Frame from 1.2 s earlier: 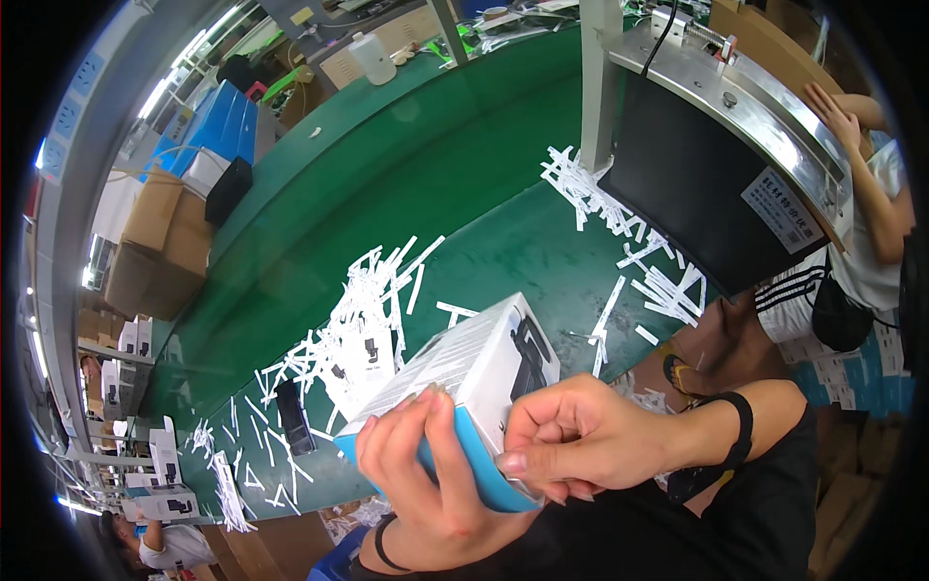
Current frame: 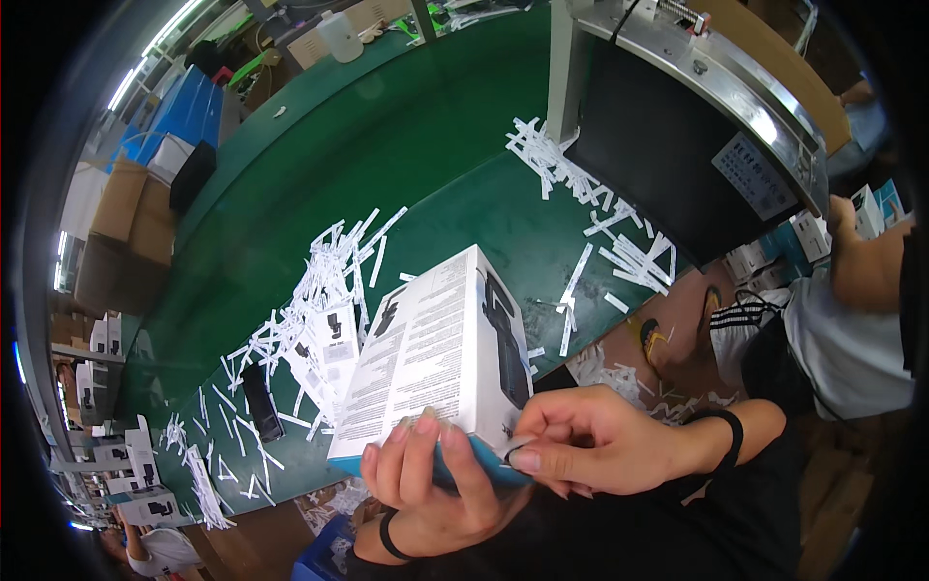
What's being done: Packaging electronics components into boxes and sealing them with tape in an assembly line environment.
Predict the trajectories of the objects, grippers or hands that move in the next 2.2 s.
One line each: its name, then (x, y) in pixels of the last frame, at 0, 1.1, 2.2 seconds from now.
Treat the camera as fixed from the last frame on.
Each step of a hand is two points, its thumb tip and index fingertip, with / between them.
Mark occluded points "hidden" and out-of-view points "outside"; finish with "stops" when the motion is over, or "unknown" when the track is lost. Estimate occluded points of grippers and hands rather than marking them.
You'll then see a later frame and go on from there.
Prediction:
white and blue product box: (436, 370) (459, 246) (452, 295)
left hand: (517, 453)/(446, 426) (532, 319)/(515, 204) (410, 331)/(381, 284)
right hand: (518, 465)/(522, 465) (617, 266)/(622, 241) (513, 363)/(527, 237)

